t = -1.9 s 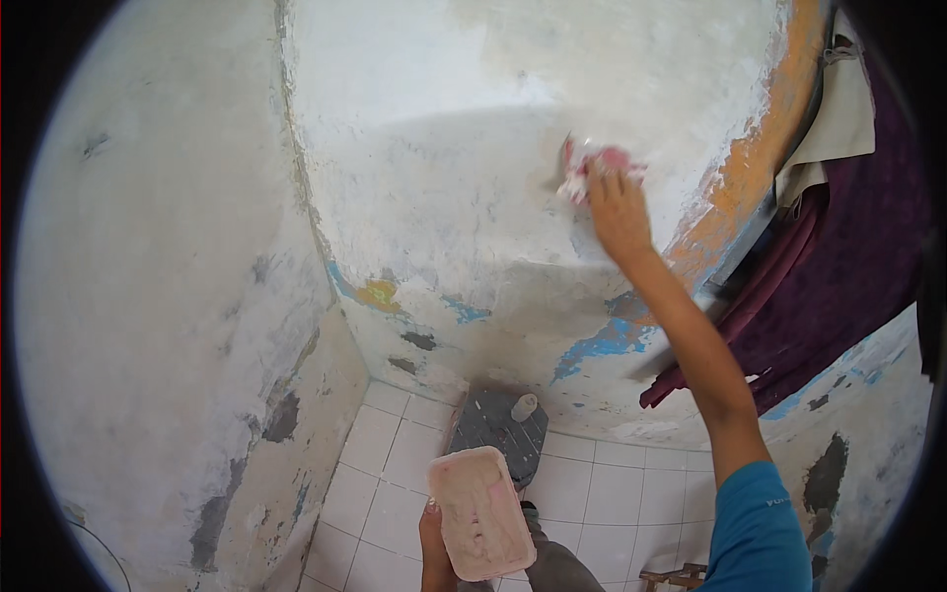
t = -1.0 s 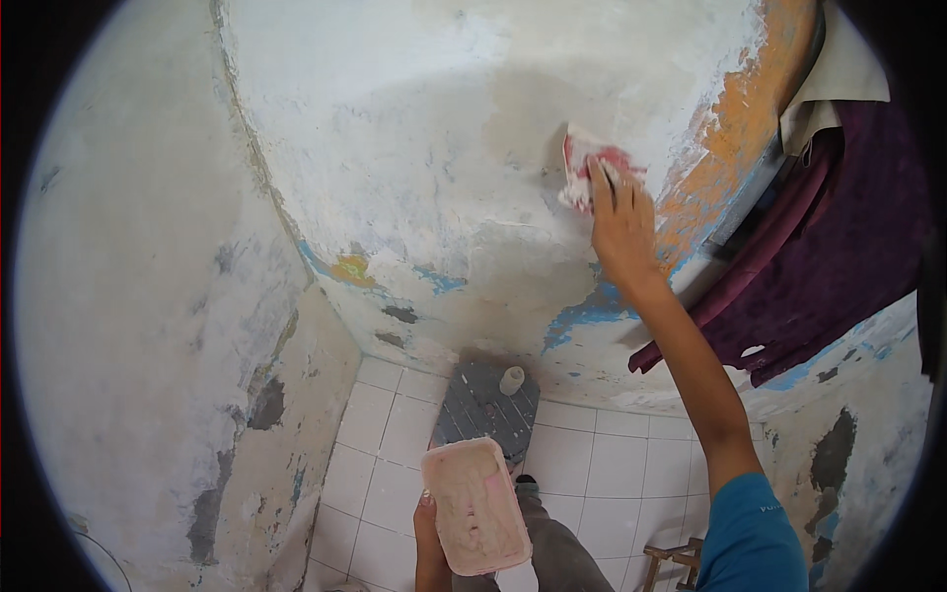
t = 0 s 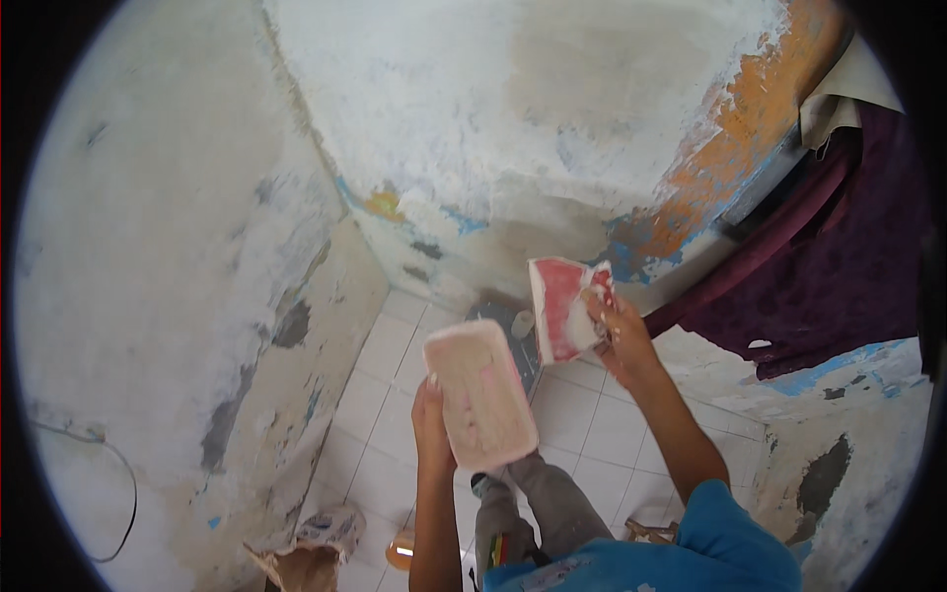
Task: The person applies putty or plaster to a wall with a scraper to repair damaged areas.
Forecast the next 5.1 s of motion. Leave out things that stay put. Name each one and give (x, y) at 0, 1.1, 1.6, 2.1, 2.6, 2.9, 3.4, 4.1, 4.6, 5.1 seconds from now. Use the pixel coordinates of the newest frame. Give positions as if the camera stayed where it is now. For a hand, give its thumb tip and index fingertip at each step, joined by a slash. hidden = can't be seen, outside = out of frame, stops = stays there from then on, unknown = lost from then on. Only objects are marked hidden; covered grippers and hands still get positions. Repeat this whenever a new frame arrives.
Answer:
pink plastic putty tub: (481, 395) (490, 414) (510, 350) (530, 342) (497, 335) (464, 352) (452, 370) (435, 421) (433, 432) (449, 427)
red putty scraper: (568, 308) (597, 328) (629, 276) (595, 292) (537, 394) (500, 416) (592, 235) (546, 199) (566, 206) (612, 204)
left hand: (430, 383)/(449, 372) (450, 369)/(453, 359) (491, 302)/(467, 299) (542, 282)/(493, 280) (496, 292)/(472, 310) (452, 325)/(436, 338) (414, 339)/(434, 345) (402, 393)/(423, 394) (398, 403)/(419, 403) (413, 396)/(433, 394)
right hand: (585, 296)/(574, 295) (635, 337)/(631, 319) (642, 263)/(644, 258) (605, 274)/(608, 269) (539, 374)/(528, 372) (510, 392)/(495, 395) (609, 251)/(609, 237) (555, 227)/(554, 198) (573, 225)/(563, 196) (615, 229)/(610, 195)

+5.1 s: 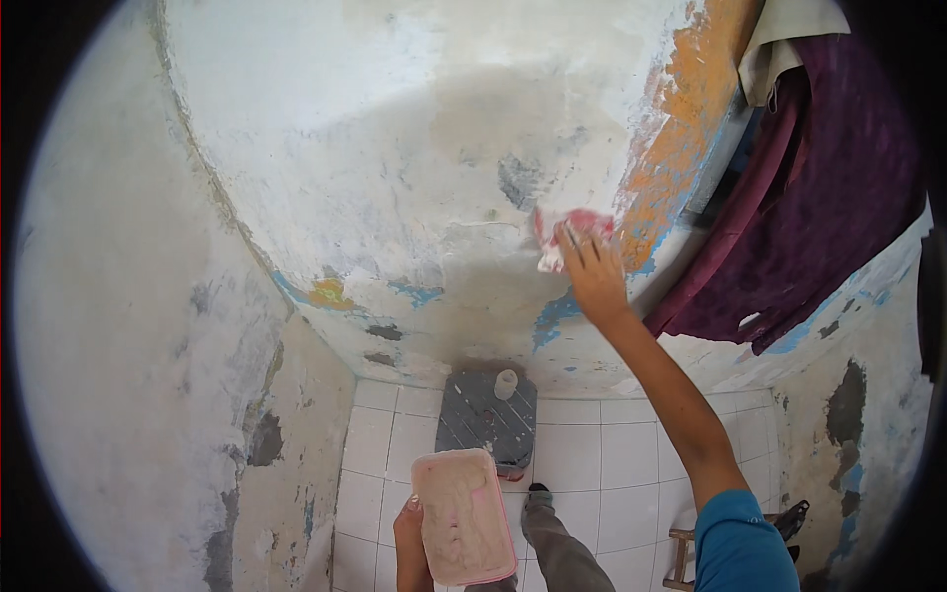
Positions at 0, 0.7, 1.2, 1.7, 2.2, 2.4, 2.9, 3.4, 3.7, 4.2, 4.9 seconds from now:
pink plastic putty tub: (463, 517) (470, 509) (487, 503) (494, 484) (494, 481) (511, 473) (478, 528) (474, 528) (469, 530) (464, 532) (457, 533)
red putty scraper: (568, 231) (616, 129) (632, 126) (650, 81) (636, 91) (624, 133) (551, 186) (533, 177) (503, 242) (473, 224) (467, 213)
left hand: (414, 496)/(434, 487) (417, 482)/(440, 470) (425, 469)/(450, 454) (432, 449)/(460, 429) (436, 452)/(465, 430) (444, 477)/(473, 452) (428, 522)/(451, 498) (425, 522)/(445, 500) (421, 523)/(442, 501) unknown
right hand: (578, 257)/(564, 221) (616, 185)/(608, 138) (632, 177)/(626, 127) (650, 144)/(641, 94) (650, 145)/(639, 91) (622, 170)/(606, 127) (564, 226)/(551, 189) (536, 218)/(524, 179) (515, 269)/(499, 237) (489, 254)/(474, 222) (472, 243)/(459, 214)

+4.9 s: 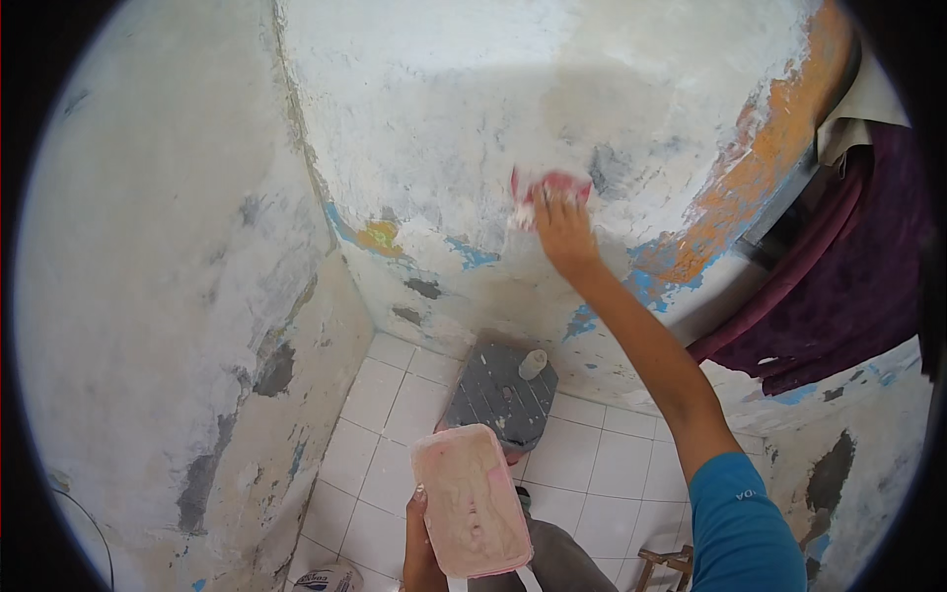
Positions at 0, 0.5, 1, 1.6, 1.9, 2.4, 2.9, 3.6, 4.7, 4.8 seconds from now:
pink plastic putty tub: (471, 500) (460, 451) (387, 406) (386, 418) (380, 438) (394, 425) (383, 437) (395, 446) (357, 443) (361, 442)
red putty scraper: (546, 191) (526, 320) (464, 407) (499, 353) (473, 404) (439, 502) (449, 490) (523, 65) (561, 57) (552, 76)
left hand: (419, 486)/(444, 464) (407, 438)/(428, 424) (333, 348)/(375, 358) (366, 361)/(355, 341) (381, 372)/(362, 349) (396, 387)/(389, 376) (363, 396)/(371, 402) (345, 406)/(373, 412) (315, 401)/(343, 403) (317, 402)/(344, 403)
right hand: (543, 220)/(538, 190) (551, 299)/(538, 302) (531, 427)/(489, 418) (518, 332)/(530, 313) (479, 380)/(498, 358) (440, 473)/(439, 443) (460, 465)/(446, 464) (546, 99)/(543, 62) (578, 91)/(571, 47) (566, 112)/(557, 69)

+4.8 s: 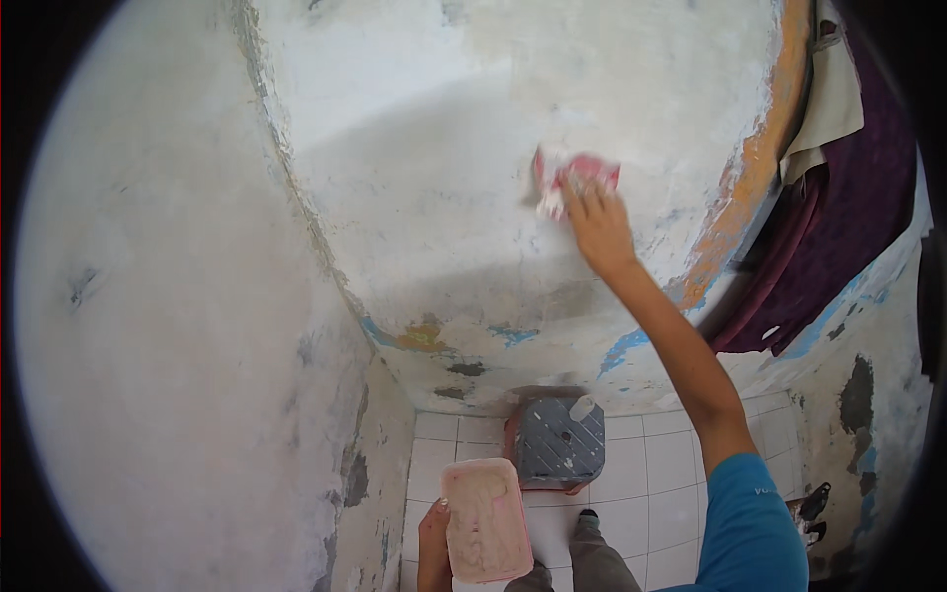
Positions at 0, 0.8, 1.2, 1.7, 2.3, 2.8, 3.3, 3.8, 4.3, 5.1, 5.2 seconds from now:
pink plastic putty tub: (487, 519) (483, 520) (489, 523) (493, 524) (497, 541) (500, 545) (498, 549) (499, 549) (536, 555) (554, 537) (558, 536)
red putty scraper: (571, 179) (554, 141) (536, 197) (519, 287) (547, 294) (531, 297) (512, 284) (562, 310) (552, 258) (617, 490) (650, 464)
left hand: (440, 502)/(457, 493) (442, 503)/(454, 490) (441, 510)/(455, 496) (446, 516)/(469, 503) (451, 515)/(470, 504) (452, 526)/(471, 513) (450, 528)/(468, 513) (468, 531)/(483, 518) (493, 537)/(502, 521) (497, 535)/(501, 514) (505, 536)/(512, 514)
right hand: (588, 210)/(576, 174) (568, 191)/(553, 154) (554, 225)/(540, 192) (547, 304)/(530, 281) (563, 307)/(548, 282) (545, 306)/(529, 283) (525, 296)/(513, 275) (576, 305)/(568, 310) (559, 284)/(550, 258) (640, 485)/(626, 480) (672, 470)/(659, 461)

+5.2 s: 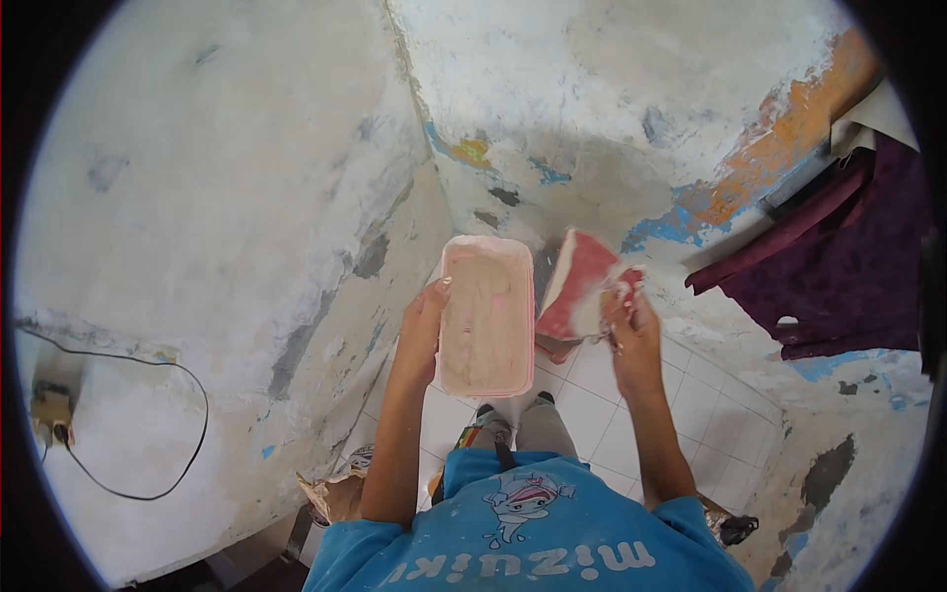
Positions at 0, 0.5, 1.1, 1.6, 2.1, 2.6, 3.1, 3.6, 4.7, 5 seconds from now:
pink plastic putty tub: (487, 317) (531, 302) (573, 300) (514, 256) (474, 246) (468, 271) (460, 318) (428, 346) (437, 349) (436, 353)
red putty scraper: (586, 289) (604, 316) (657, 265) (555, 302) (496, 304) (580, 219) (584, 106) (572, 112) (583, 68) (566, 129)
left hand: (441, 283)/(462, 283) (496, 251)/(512, 264) (578, 255)/(544, 239) (527, 221)/(504, 217) (475, 214)/(469, 218) (447, 239)/(454, 240) (435, 290)/(444, 286) (404, 319)/(415, 314) (405, 319)/(419, 316) (406, 322)/(420, 319)
right hand: (603, 307)/(596, 293) (645, 344)/(626, 325) (676, 256)/(673, 238) (567, 281)/(568, 272) (514, 283)/(504, 283) (595, 222)/(591, 220) (588, 128)/(589, 103) (574, 135)/(574, 107) (583, 97)/(579, 66) (571, 148)/(568, 119)

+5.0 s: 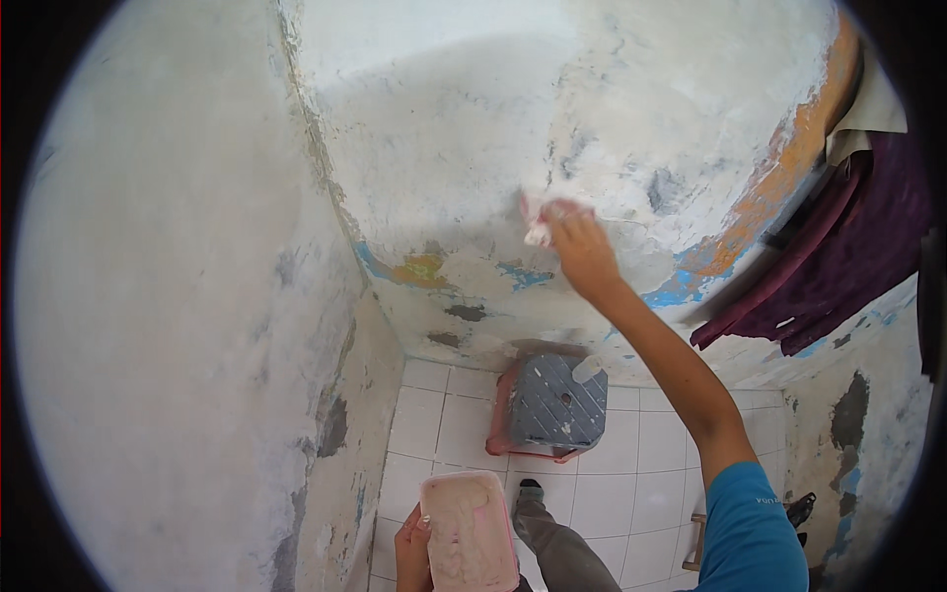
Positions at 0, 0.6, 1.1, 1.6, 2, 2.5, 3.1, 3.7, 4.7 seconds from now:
pink plastic putty tub: (469, 534) (478, 536) (476, 537) (473, 546) (470, 545) (476, 534) (554, 427) (596, 398) (578, 423)
red putty scraper: (552, 216) (580, 173) (560, 173) (539, 205) (546, 235) (586, 261) (646, 390) (686, 385) (660, 411)
left hand: (419, 513)/(429, 499) (431, 510)/(440, 497) (431, 509)/(441, 495) (423, 518)/(432, 505) (427, 513)/(438, 502) (437, 498)/(447, 488) (499, 400)/(501, 384) (563, 351)/(547, 347) (601, 375)/(521, 334)
right hand: (562, 239)/(553, 202) (579, 217)/(575, 180) (564, 216)/(554, 181) (546, 238)/(541, 207) (561, 255)/(551, 226) (598, 281)/(592, 255) (672, 372)/(649, 367) (725, 398)/(709, 388) (675, 389)/(667, 366)

